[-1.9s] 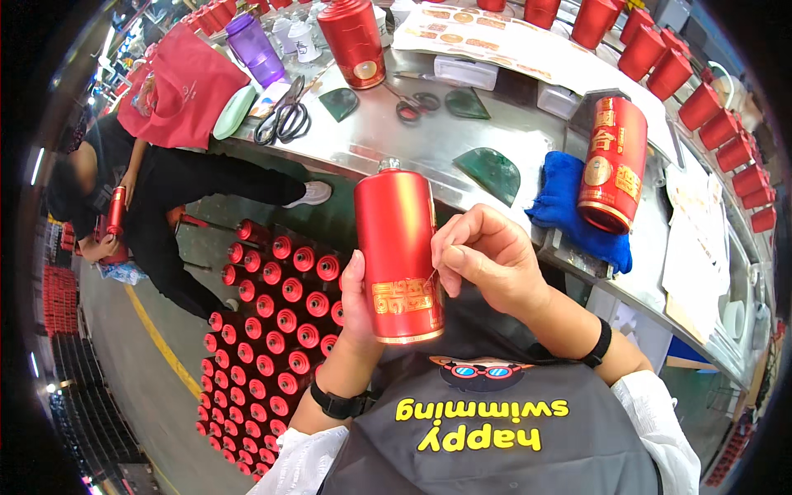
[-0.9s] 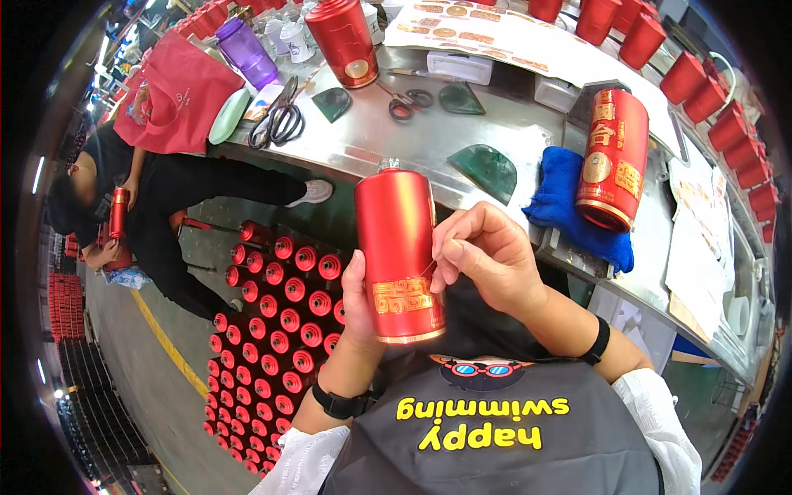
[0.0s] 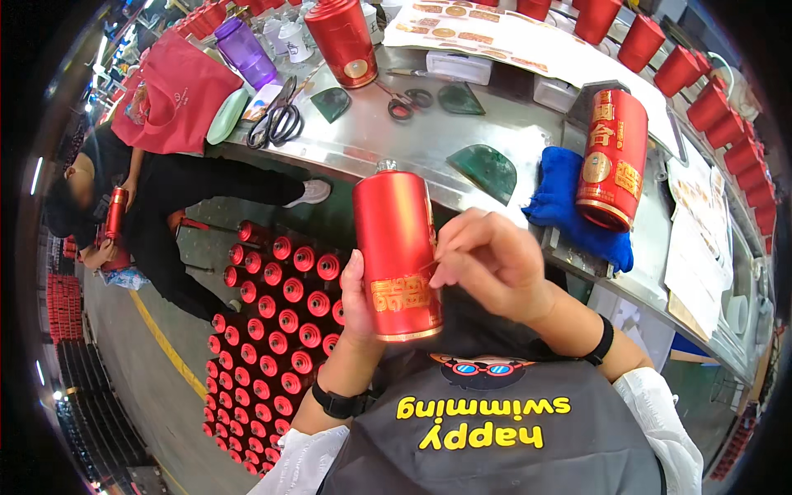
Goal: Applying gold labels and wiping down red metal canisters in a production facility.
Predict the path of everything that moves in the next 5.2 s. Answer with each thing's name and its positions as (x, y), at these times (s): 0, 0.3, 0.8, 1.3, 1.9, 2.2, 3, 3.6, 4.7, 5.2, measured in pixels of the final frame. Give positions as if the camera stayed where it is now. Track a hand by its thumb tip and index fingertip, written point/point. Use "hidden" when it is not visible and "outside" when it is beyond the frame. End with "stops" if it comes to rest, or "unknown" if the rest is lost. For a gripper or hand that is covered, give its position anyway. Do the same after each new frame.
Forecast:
red bottle with gold labels: (397, 255) (395, 254) (384, 256) (394, 259) (406, 263) (401, 262) (395, 260) (415, 294) (416, 309) (418, 305)
large dark green scraper: (488, 170) (488, 170) (488, 170) (488, 170) (488, 170) (473, 164) (443, 268) (444, 330) (450, 310) (447, 317)
thin metal needle: (427, 267) (464, 197) (496, 132) stops
left hand: (350, 249)/(413, 232) (343, 248)/(412, 226) (336, 250)/(399, 225) (345, 254)/(407, 237) (355, 253)/(418, 236) (353, 253)/(420, 234) (344, 252)/(409, 233) (373, 285)/(423, 273) (382, 307)/(426, 293) (391, 303)/(432, 289)
right hand: (450, 260)/(455, 252) (505, 128)/(504, 120) (436, 299)/(403, 250) (435, 331)/(411, 306) (450, 322)/(444, 287) (487, 193)/(487, 157) (456, 278)/(433, 250) (449, 342)/(458, 320) (445, 324)/(452, 302) (446, 333)/(452, 312)

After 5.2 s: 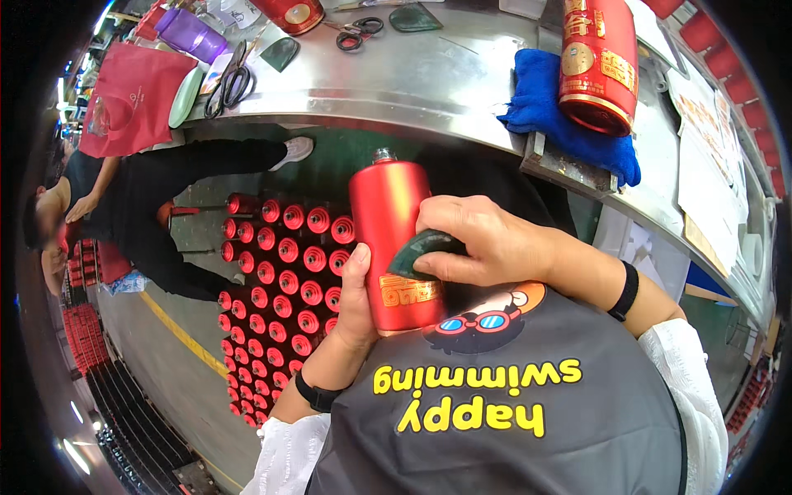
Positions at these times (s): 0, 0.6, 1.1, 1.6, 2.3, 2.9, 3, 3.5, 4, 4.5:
red bottle with gold labels: (394, 243) (398, 246) (407, 249) (409, 244) (406, 248) (413, 246) (414, 247) (402, 244) (316, 213) (328, 191)
large dark green scraper: (421, 250) (428, 233) (459, 309) (419, 289) (453, 264) (461, 256) (464, 277) (474, 162) (415, 79) (449, 87)
left hand: (360, 243)/(410, 223) (364, 243)/(410, 230) (382, 243)/(412, 229) (390, 244)/(406, 229) (387, 244)/(405, 231) (393, 243)/(406, 229) (394, 243)/(407, 229) (382, 241)/(390, 218) (280, 220)/(316, 188) (290, 198)/(323, 170)
right hand: (425, 270)/(430, 245) (429, 258)/(425, 235) (462, 325)/(445, 310) (454, 298)/(437, 289) (469, 295)/(422, 285) (472, 292)/(434, 279) (478, 304)/(441, 291) (480, 180)/(468, 147) (433, 76)/(429, 70) (448, 50)/(447, 47)

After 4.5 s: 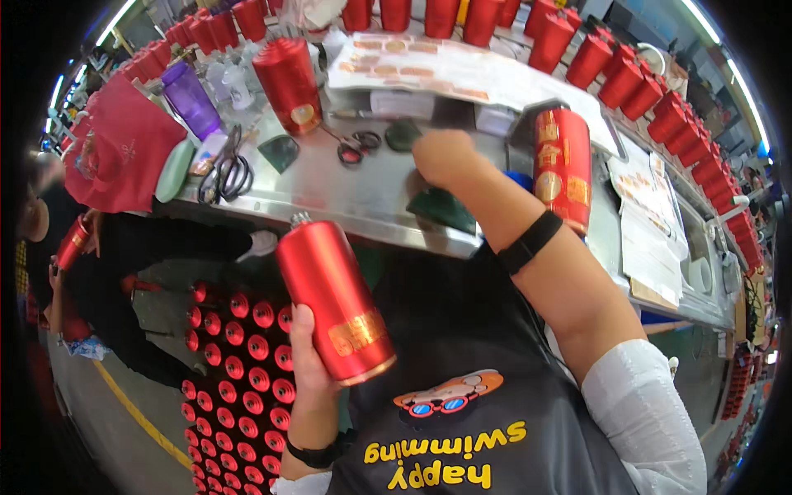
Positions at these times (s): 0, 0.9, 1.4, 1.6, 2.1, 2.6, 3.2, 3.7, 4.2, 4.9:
red bottle with gold labels: (334, 301) (339, 286) (336, 283) (331, 287) (328, 285) (367, 274) (386, 262) (397, 259) stops
thin metal needle: hidden hidden hidden hidden hidden hidden (456, 286) (455, 305) (454, 299) (450, 293)
left hand: (301, 306)/(326, 279) (311, 290)/(340, 261) (307, 288)/(326, 263) (300, 289)/(321, 266) (297, 285)/(323, 262) (333, 272)/(365, 247) (352, 256)/(387, 230) (377, 258)/(378, 236) unknown
right hand: (428, 164)/(425, 160) (425, 155)/(424, 153) (442, 143)/(438, 136) (445, 131)/(441, 129) (435, 151)/(433, 153) (456, 205)/(454, 206) (485, 285)/(489, 273) (467, 304)/(483, 297) (468, 300)/(483, 294) (465, 294)/(477, 288)

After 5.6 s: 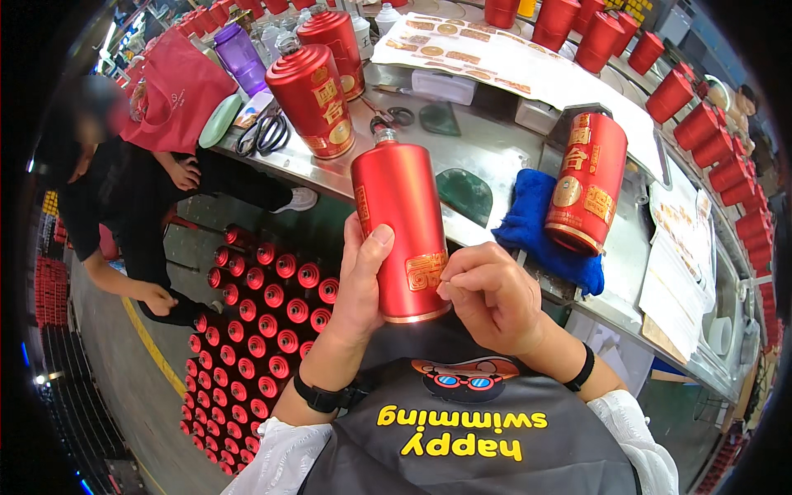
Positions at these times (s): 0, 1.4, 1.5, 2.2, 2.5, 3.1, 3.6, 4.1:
thin metal needle: (438, 280) (437, 268) (437, 267) (441, 264) (442, 267) (440, 276) stops
left hand: (383, 226)/(384, 207) (383, 224)/(383, 206) (383, 224)/(383, 206) (382, 225)/(386, 207) (380, 226)/(388, 207) (370, 224)/(396, 206) (369, 226)/(393, 209) (364, 222)/(400, 210)
right hand: (447, 285)/(457, 282) (446, 275)/(459, 269) (446, 275)/(458, 269) (456, 268)/(465, 263) (453, 274)/(465, 268) (452, 283)/(467, 273) (449, 287)/(460, 281) (453, 278)/(462, 274)

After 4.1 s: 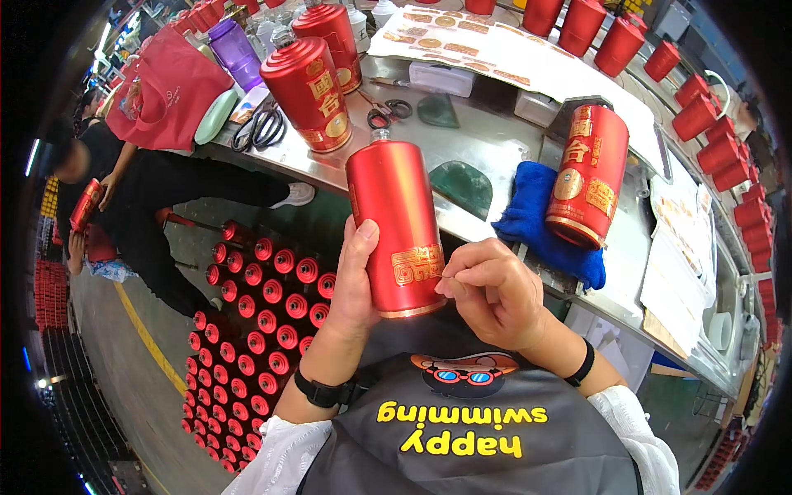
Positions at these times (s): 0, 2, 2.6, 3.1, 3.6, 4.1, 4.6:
left hand: (361, 220)/(398, 205) (362, 226)/(397, 206) (361, 229)/(395, 208) (345, 229)/(409, 217) (347, 228)/(411, 218) stops

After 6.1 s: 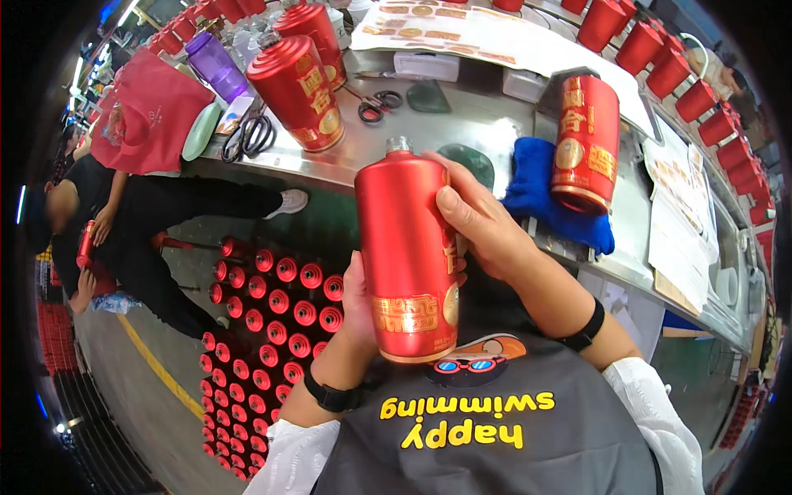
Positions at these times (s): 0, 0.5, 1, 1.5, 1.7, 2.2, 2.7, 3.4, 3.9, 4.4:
red bottle with gold labels: (407, 256) (434, 301) (440, 306) (438, 307) (439, 308) (441, 308) (439, 309) (430, 308) (424, 305) (423, 302)
small grey-white wiping cloth: hidden (365, 308) (444, 334) (425, 334) (444, 325) (447, 331) (442, 336) (417, 338) hidden hidden
left hand: (348, 247)/(429, 230) (385, 328)/(365, 284) (434, 345)/(450, 336) (419, 346)/(439, 335) (431, 341)/(452, 331) (435, 348)/(457, 338) (433, 350)/(455, 342) (413, 345)/(417, 337) (391, 271)/(392, 245) (388, 267)/(395, 245)
right hand: (436, 196)/(426, 161) (442, 241)/(407, 239) (443, 252)/(413, 246) (438, 255)/(415, 251) (436, 255)/(415, 254) (436, 255)/(415, 259) (432, 257)/(414, 256) (417, 262)/(422, 248) (420, 247)/(418, 234) (433, 242)/(418, 230)

